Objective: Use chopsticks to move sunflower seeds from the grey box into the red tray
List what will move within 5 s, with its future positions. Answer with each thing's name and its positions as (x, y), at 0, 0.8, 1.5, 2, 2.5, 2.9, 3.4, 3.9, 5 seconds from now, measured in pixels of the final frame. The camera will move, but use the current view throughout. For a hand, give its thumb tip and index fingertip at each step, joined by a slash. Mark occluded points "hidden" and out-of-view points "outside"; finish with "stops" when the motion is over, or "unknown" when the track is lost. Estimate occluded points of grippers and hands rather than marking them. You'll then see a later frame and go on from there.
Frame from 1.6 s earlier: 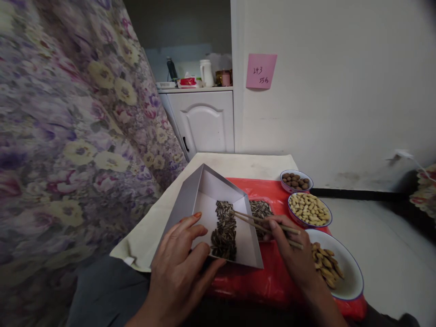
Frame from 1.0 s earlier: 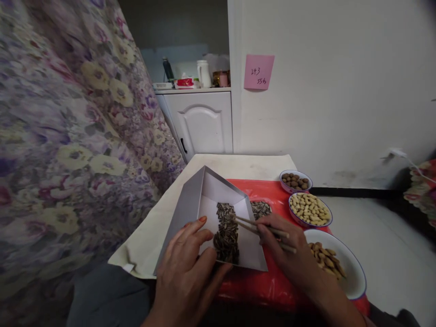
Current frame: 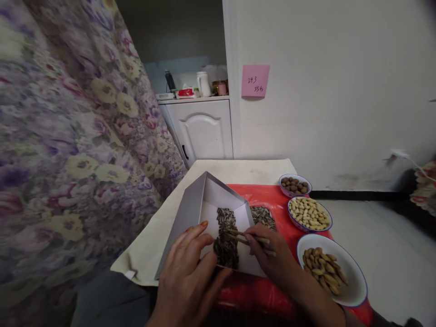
pair of wooden chopsticks: (250, 240) (272, 230) (256, 235) (291, 225) (288, 225) (259, 233) (261, 232) stops
right hand: (249, 237)/(245, 244) (273, 223)/(268, 232) (254, 231)/(251, 239) (289, 220)/(283, 223) (287, 221)/(280, 225) (256, 230)/(252, 236) (261, 228)/(256, 233) stops

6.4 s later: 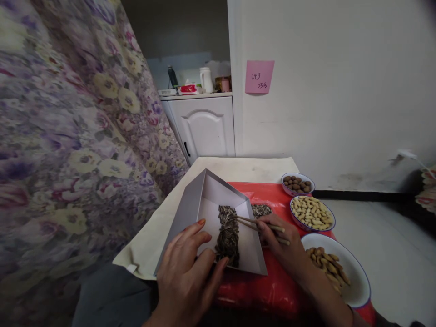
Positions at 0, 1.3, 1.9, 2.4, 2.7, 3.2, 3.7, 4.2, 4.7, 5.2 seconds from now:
pair of wooden chopsticks: (262, 227) (265, 226) (291, 216) (261, 229) (261, 227) (297, 217) (263, 227) (260, 226) (294, 218) (256, 228)
right hand: (261, 224)/(256, 228) (264, 223)/(259, 226) (290, 213)/(285, 214) (260, 224)/(256, 229) (261, 224)/(257, 229) (296, 214)/(290, 212) (265, 223)/(258, 224) (260, 222)/(256, 226) (294, 216)/(287, 214) (255, 226)/(248, 226)

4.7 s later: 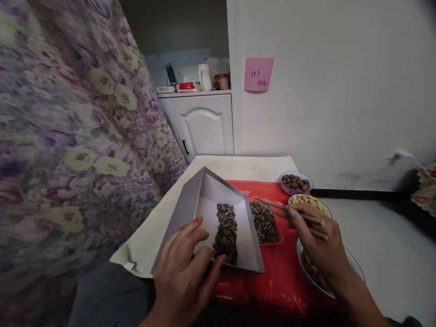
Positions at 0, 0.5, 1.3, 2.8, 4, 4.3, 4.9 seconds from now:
pair of wooden chopsticks: (292, 216) (253, 226) (277, 220) (262, 221) (287, 216) (259, 223) (255, 222)
right hand: (291, 214)/(285, 212) (253, 224)/(246, 225) (277, 216)/(270, 216) (263, 217)/(257, 219) (287, 211)/(281, 211) (259, 220)/(253, 222) (254, 220)/(249, 222)

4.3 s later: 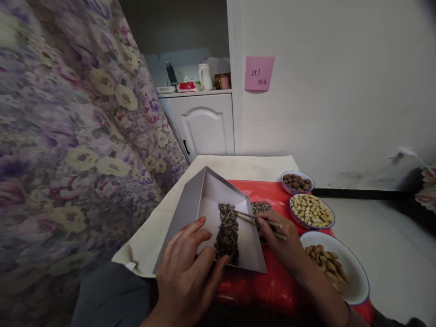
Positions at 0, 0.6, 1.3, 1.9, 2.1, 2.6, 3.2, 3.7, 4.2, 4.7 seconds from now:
pair of wooden chopsticks: (260, 223) (256, 222) (258, 221) (293, 213) (294, 214) (251, 226) (257, 223) (253, 225) (292, 215) (252, 226)
right hand: (260, 220)/(254, 222) (256, 220)/(250, 222) (257, 219)/(252, 222) (292, 209)/(287, 208) (292, 209)/(287, 207) (251, 225)/(245, 226) (257, 219)/(252, 226) (254, 221)/(250, 226) (292, 211)/(286, 209) (254, 222)/(248, 227)

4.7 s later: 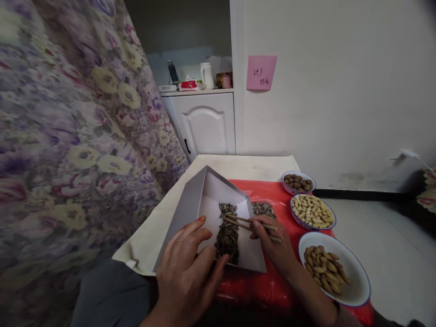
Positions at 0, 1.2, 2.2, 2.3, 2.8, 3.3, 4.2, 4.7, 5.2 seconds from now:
pair of wooden chopsticks: (253, 226) (299, 217) (258, 222) (261, 220) (291, 212) (264, 224) (253, 225) (259, 221) (289, 217)
right hand: (255, 222)/(249, 227) (295, 212)/(288, 209) (260, 219)/(254, 223) (265, 217)/(258, 220) (290, 209)/(286, 208) (267, 219)/(261, 223) (255, 222)/(251, 227) (262, 218)/(257, 221) (288, 213)/(281, 212)

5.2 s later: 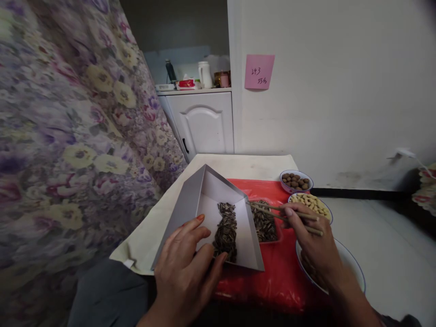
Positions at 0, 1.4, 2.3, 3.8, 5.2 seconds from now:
pair of wooden chopsticks: (285, 215) (255, 222) (292, 215) (269, 217) (257, 223)
right hand: (285, 211)/(278, 211) (254, 219)/(250, 224) (290, 210)/(284, 208) (273, 213)/(265, 213) (257, 220)/(252, 223)

